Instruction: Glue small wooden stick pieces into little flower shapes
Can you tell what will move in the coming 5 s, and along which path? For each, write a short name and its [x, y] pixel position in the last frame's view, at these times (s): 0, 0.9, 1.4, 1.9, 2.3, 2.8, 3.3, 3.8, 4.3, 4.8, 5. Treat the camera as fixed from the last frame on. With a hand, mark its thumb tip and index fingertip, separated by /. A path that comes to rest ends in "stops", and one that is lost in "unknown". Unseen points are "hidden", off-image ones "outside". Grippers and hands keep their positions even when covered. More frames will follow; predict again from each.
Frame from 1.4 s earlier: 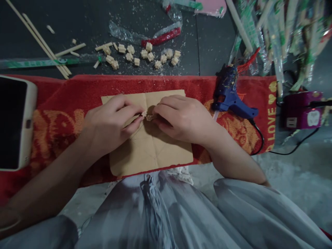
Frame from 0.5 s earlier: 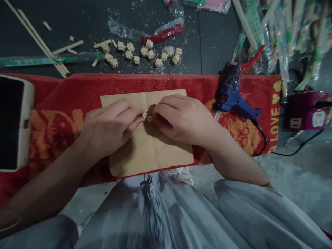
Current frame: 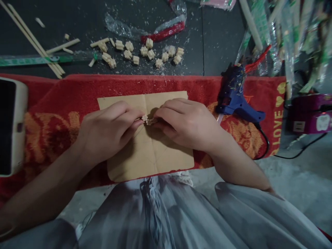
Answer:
right hand: [158, 119]/[157, 121] [156, 121]/[159, 123] [156, 120]/[158, 123] [160, 116]/[158, 122] [160, 116]/[159, 122] [159, 117]/[157, 122] [157, 118]/[155, 120] [156, 118]/[154, 119] [153, 120]/[152, 119] [153, 129]/[149, 123] [150, 134]/[149, 124]

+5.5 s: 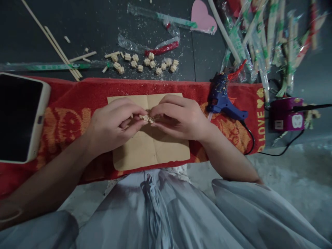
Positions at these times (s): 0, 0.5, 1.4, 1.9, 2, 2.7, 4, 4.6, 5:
right hand: [152, 125]/[150, 119] [153, 121]/[152, 119] [154, 114]/[152, 116] [153, 116]/[151, 118] [153, 116]/[151, 118] [153, 116]/[151, 118] [159, 114]/[153, 115] [154, 116]/[157, 120] [155, 115]/[157, 120]

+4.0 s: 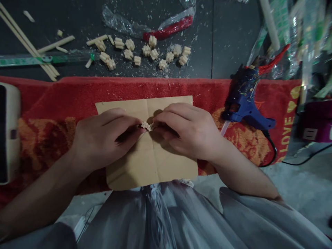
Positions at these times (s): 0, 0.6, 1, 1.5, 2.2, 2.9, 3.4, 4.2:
left hand: [141, 126]/[138, 124] [142, 124]/[142, 125] [141, 125]/[142, 124] [142, 124]/[142, 120] [142, 122]/[141, 120] [139, 124]/[145, 118] [140, 126]/[143, 118] [139, 127]/[142, 124]
right hand: [161, 124]/[154, 125] [155, 128]/[158, 129] [156, 127]/[159, 130] [157, 126]/[159, 128] [156, 124]/[158, 128] [157, 124]/[154, 124] [154, 127]/[155, 125] [157, 124]/[153, 124]

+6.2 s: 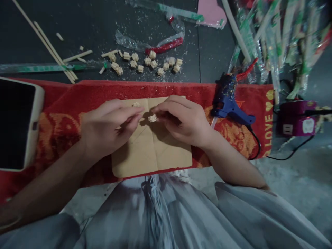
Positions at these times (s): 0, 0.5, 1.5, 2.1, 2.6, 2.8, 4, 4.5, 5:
small wooden stick flower: [152, 118] [151, 122] [150, 122] [149, 122] [152, 127] [151, 125] [156, 118] [162, 111] [152, 124]
left hand: [139, 115]/[145, 110] [145, 120]/[148, 122] [123, 103]/[123, 104] [134, 114]/[139, 109] [147, 131]/[150, 124] [138, 119]/[142, 116] [137, 119]/[140, 123] [80, 79]/[80, 81] [133, 111]/[135, 102]
right hand: [158, 116]/[152, 116] [156, 119]/[151, 120] [157, 119]/[152, 119] [158, 119]/[152, 120] [153, 133]/[150, 126] [154, 129]/[154, 122] [154, 123]/[151, 116] [163, 116]/[165, 113] [157, 124]/[155, 122]

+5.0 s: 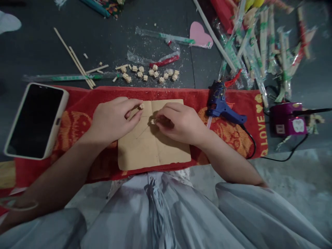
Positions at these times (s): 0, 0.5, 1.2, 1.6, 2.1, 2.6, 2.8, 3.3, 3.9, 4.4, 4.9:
small wooden stick flower: [142, 107] [149, 114] [150, 111] [151, 110] [152, 108] [152, 110] [152, 110] [151, 114] stops
left hand: [139, 111]/[140, 104] [147, 117]/[146, 114] [146, 117]/[147, 114] [146, 118]/[146, 112] [151, 119]/[146, 112] [150, 119]/[146, 112] [149, 119]/[148, 113] [148, 119]/[144, 118] [147, 117]/[144, 118] stops

